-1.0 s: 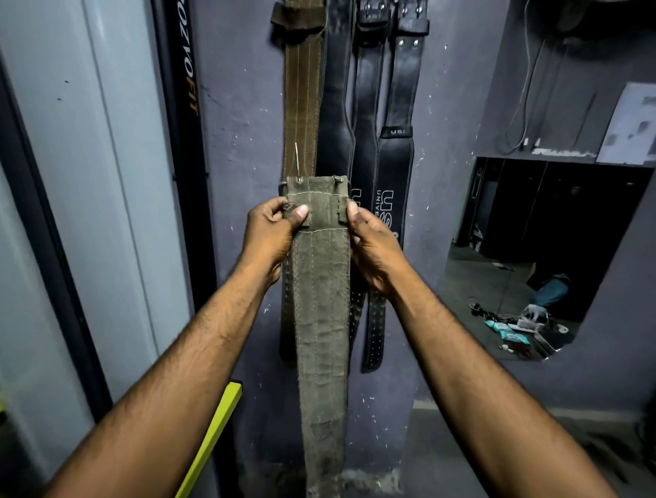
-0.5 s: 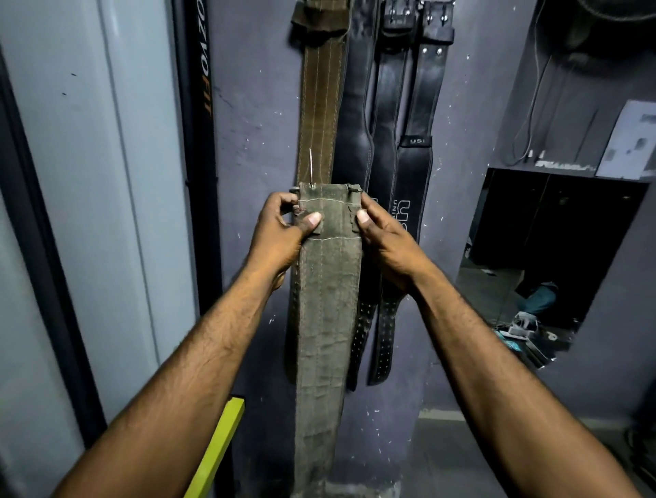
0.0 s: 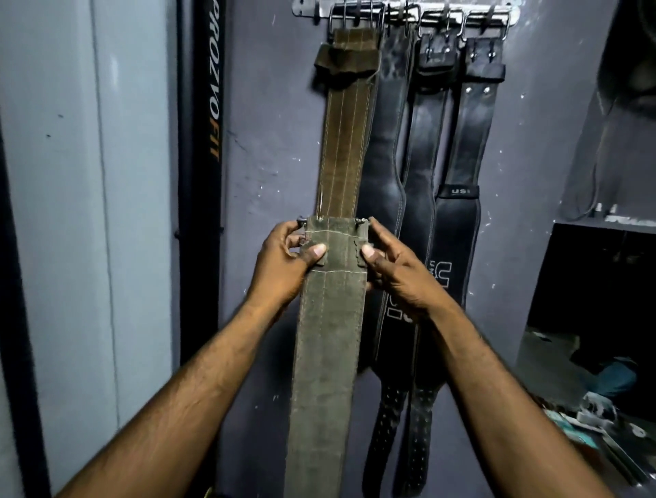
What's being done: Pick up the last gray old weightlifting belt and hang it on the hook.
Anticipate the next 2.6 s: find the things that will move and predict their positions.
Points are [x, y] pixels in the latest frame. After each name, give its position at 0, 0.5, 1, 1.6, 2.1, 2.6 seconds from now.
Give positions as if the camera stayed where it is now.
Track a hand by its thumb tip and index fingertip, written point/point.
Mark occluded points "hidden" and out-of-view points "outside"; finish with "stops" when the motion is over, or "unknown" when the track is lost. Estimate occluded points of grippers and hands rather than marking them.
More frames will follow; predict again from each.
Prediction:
worn gray weightlifting belt: [325, 365] [333, 233] [306, 193] [304, 168] [303, 174] [304, 179]
left hand: [323, 245]/[312, 224] [330, 124]/[308, 94] [309, 66]/[303, 44] [303, 37]/[304, 18] [306, 51]/[302, 33] [306, 51]/[300, 32]
right hand: [364, 252]/[370, 220] [359, 124]/[370, 95] [334, 68]/[345, 40] [330, 40]/[339, 26] [324, 49]/[326, 28] [329, 50]/[322, 30]

